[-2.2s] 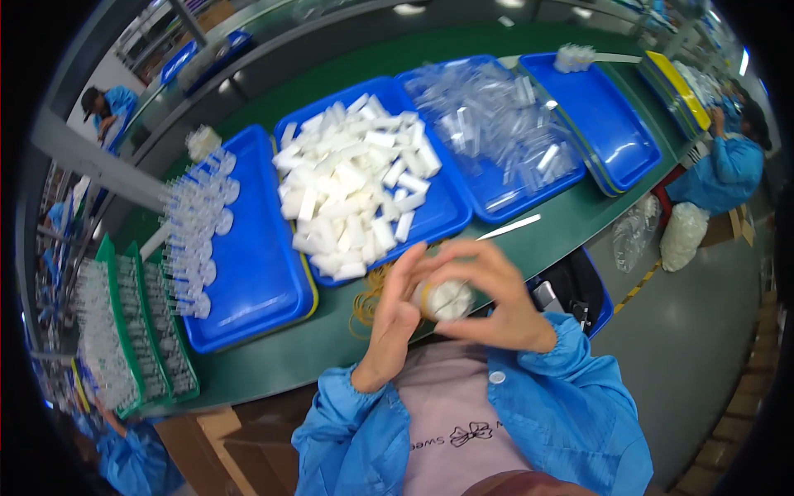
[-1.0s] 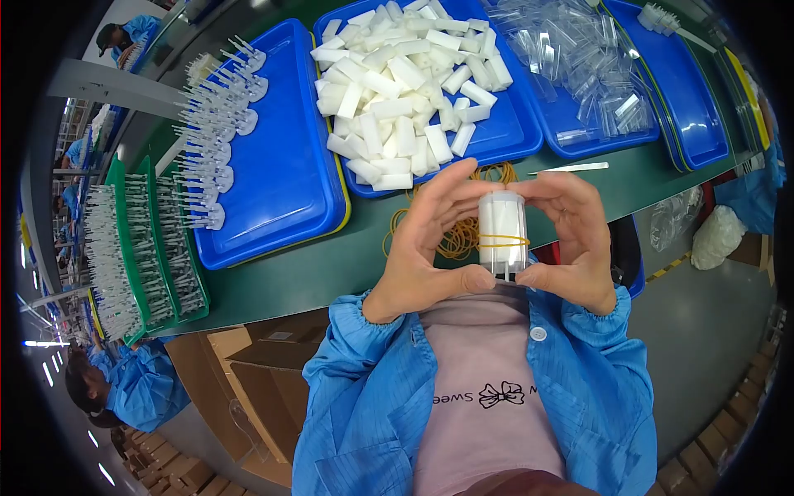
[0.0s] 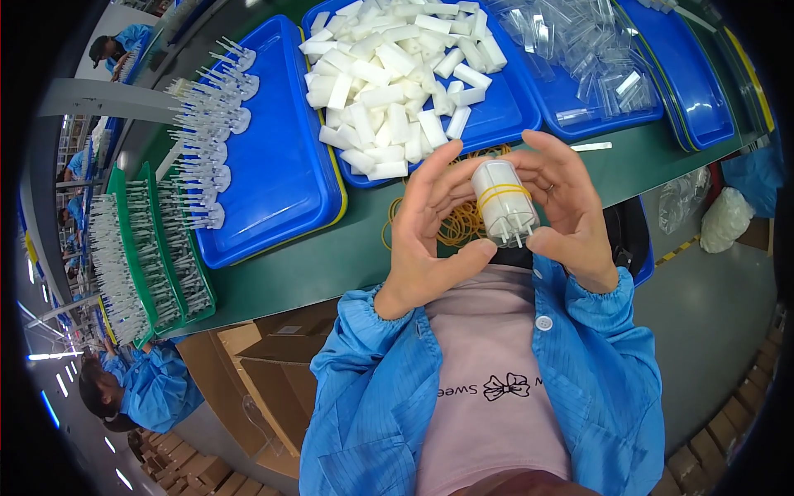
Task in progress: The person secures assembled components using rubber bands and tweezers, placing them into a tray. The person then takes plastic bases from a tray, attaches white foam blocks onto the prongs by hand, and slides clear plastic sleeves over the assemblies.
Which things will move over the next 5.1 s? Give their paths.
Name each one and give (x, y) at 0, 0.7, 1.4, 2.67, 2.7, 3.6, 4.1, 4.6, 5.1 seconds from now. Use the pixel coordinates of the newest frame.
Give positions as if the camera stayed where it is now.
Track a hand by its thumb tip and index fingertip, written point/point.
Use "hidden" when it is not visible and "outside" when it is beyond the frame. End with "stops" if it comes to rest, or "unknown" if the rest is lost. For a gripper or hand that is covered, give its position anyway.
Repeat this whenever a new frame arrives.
white foam assembly with rubber band: (504, 202) (508, 200) (436, 191) (469, 212) (470, 214) (480, 230) (482, 235) (486, 237) (487, 239)
metal tweezers: (583, 148) (583, 148) (583, 148) (612, 151) (607, 151) (560, 149) (547, 150) (543, 157) (561, 166)
left hand: (495, 248)/(449, 140) (511, 250)/(453, 141) (470, 206)/(429, 144) (451, 205)/(484, 169) (453, 207)/(486, 171) (447, 188)/(506, 193) (460, 209)/(497, 196) (466, 211)/(501, 200) (468, 214)/(500, 200)
right hand: (531, 242)/(531, 133) (526, 228)/(538, 124) (525, 203)/(531, 144) (609, 150)/(588, 142) (615, 148)/(589, 139) (566, 148)/(536, 153) (540, 161)/(519, 174) (540, 165)/(519, 172) (534, 187)/(523, 186)

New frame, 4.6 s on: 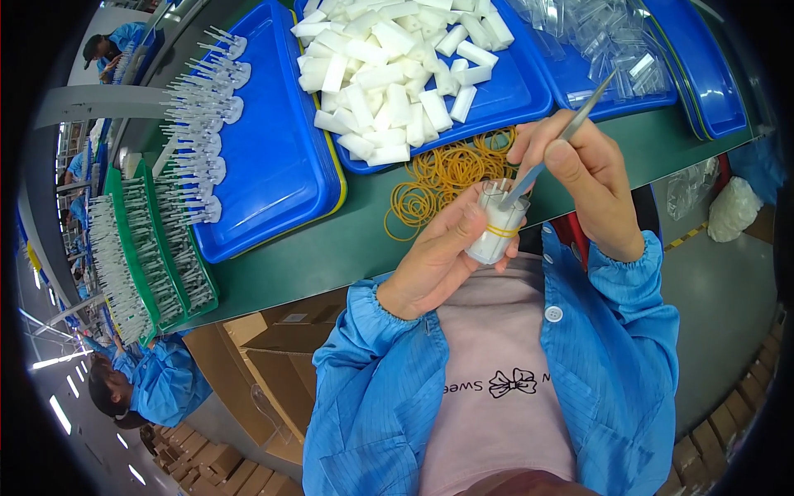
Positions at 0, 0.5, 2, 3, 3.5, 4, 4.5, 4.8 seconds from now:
white foam assembly with rubber band: (495, 226) (494, 228) (482, 213) (462, 217) (512, 232) stops
metal tweezers: (558, 141) (578, 153) (615, 139) (629, 158) (582, 129) (569, 133) (592, 137) (583, 142)
left hand: (473, 199)/(510, 186) (475, 202)/(509, 186) (447, 172)/(506, 166) (424, 191)/(486, 159) (485, 194)/(527, 184) (497, 215)/(527, 189) (491, 212)/(533, 194) (492, 209)/(530, 191)
right hand: (554, 150)/(531, 157) (547, 175)/(535, 173) (613, 148)/(579, 145) (612, 159)/(600, 141) (580, 136)/(550, 152) (565, 142)/(545, 162) (572, 156)/(550, 159) (580, 154)/(555, 164)

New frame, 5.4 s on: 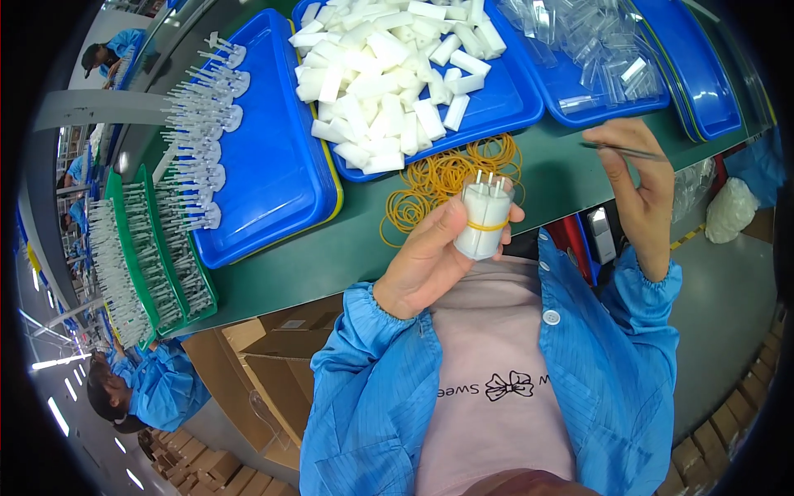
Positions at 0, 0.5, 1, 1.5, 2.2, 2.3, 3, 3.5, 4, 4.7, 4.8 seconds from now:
white foam assembly with rubber band: (481, 222) (474, 218) (634, 100) outside stops
metal tweezers: (625, 151) (593, 144) stops
plastic base with prongs: hidden hidden hidden (202, 217) (202, 217) (202, 217) (188, 241) (232, 295) (330, 296) (456, 266) (452, 255)
white foam block: hidden hidden hidden hidden hidden hidden hidden hidden (406, 164) (494, 231) (472, 248)
left hand: (453, 194)/(501, 184) (435, 179)/(502, 177) (463, 198)/(507, 178) (402, 270)/(431, 245) (228, 234)/(221, 230) (221, 225)/(207, 219) (195, 248)/(188, 239) (265, 308)/(244, 296) (355, 307)/(340, 286) (457, 286)/(458, 260) (460, 272)/(452, 237)
right hand: (610, 153)/(599, 143) (574, 211)/(570, 165) (644, 123)/(652, 68) outside unknown

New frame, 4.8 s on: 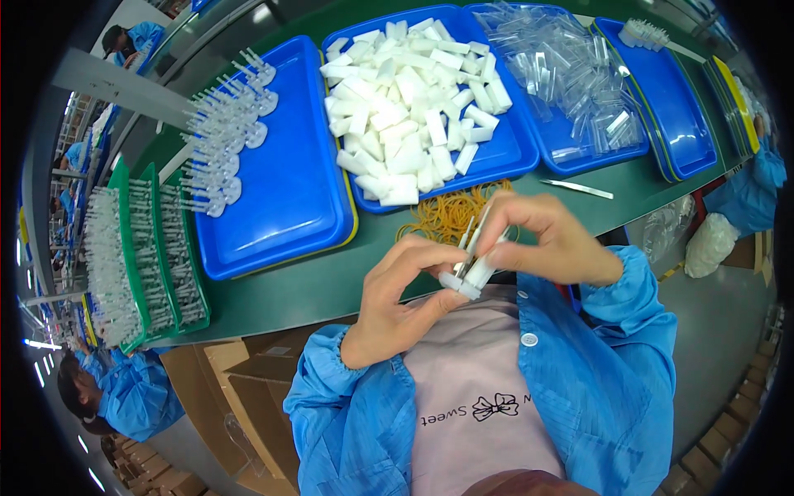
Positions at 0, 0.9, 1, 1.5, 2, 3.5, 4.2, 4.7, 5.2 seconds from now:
plastic base with prongs: (465, 275) (432, 234) (433, 233) (444, 229) (444, 230) (448, 237) (441, 239) (444, 229) (435, 228)
white foam block: (480, 272) (451, 221) (452, 221) (467, 222) hidden hidden hidden hidden hidden
white foam block: hidden (491, 72) (489, 82) (481, 147) (475, 218) hidden hidden hidden hidden
white foam block: hidden hidden hidden hidden hidden (480, 158) (458, 228) hidden hidden
left hand: (467, 294)/(462, 263) (437, 260)/(427, 234) (437, 258)/(431, 233) (444, 260)/(449, 238) (445, 257)/(451, 235) (437, 269)/(457, 243) (437, 253)/(442, 233) (437, 247)/(436, 224) (430, 250)/(431, 230)
right hand: (489, 260)/(488, 254) (489, 82)/(486, 64) (488, 86)/(485, 69) (487, 138)/(470, 127) (486, 194)/(475, 193) (491, 136)/(468, 142) (465, 227)/(455, 217) (469, 65)/(464, 53) (494, 90)/(480, 95)

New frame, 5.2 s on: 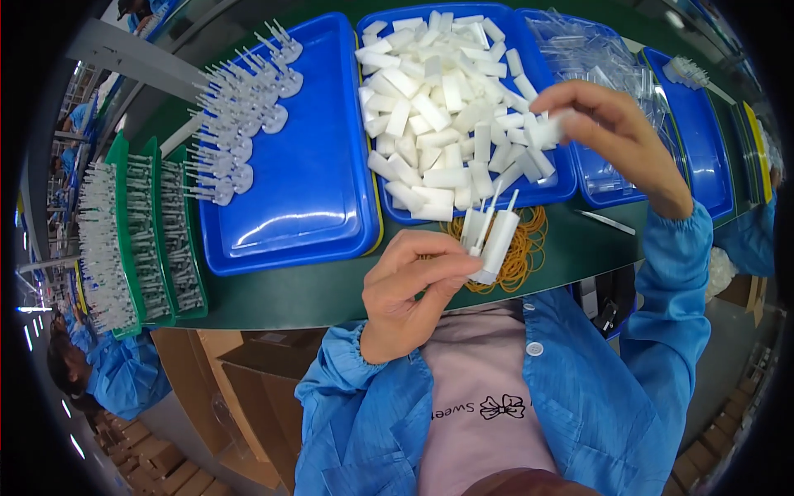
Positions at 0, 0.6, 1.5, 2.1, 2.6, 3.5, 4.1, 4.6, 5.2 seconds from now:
plastic base with prongs: (481, 262) (494, 268) (487, 258) (495, 272) (501, 285) (413, 257) (494, 336) (481, 282) (478, 288)
white foam block: (551, 129) (538, 180) hidden hidden hidden hidden hidden hidden hidden
white foam block: hidden hidden (502, 165) (515, 186) (515, 254) hidden hidden hidden hidden
clear plastic sleeve: hidden hidden hidden hidden hidden hidden hidden (624, 197) (555, 259)
left hand: (465, 276)/(473, 260) (472, 293)/(499, 272) (472, 268)/(481, 248) (479, 302)/(500, 282) (479, 311)/(501, 302) (361, 230)/(436, 197) (472, 301)/(514, 302) (455, 252)/(494, 233) (485, 289)/(497, 231)
right hand: (561, 120)/(543, 120) (550, 158)/(536, 164) (507, 171)/(501, 151) (537, 185)/(494, 156) (534, 245)/(526, 229) (594, 103)/(594, 73) (612, 95)/(612, 63) (631, 199)/(636, 151) (564, 273)/(572, 231)

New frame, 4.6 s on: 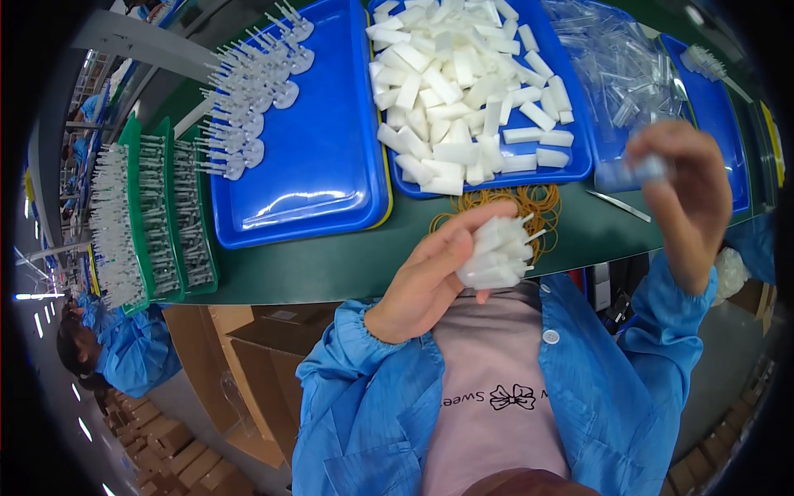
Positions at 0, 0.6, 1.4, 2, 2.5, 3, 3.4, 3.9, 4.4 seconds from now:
plastic base with prongs: (489, 257) (485, 263) (481, 271) (479, 270) (472, 258) (479, 247) (492, 254) (474, 225) (480, 222)
clear plastic sleeve: (635, 172) (564, 232) (546, 250) (544, 268) (530, 247) (547, 234) (510, 259) (494, 234) (500, 233)
left hand: (463, 224)/(504, 209) (492, 262)/(507, 206) (494, 288)/(498, 228) (503, 293)/(495, 233) (503, 289)/(486, 217) (466, 273)/(450, 213) (492, 287)/(471, 237) (466, 253)/(439, 193) (469, 250)/(442, 189)
right hand: (643, 175)/(647, 125) (573, 248)/(581, 202) (549, 269)/(565, 223) (536, 281)/(554, 252) (542, 261)/(540, 215) (569, 234)/(575, 207) (533, 273)/(543, 252) (606, 139)/(615, 117) (630, 144)/(635, 132)

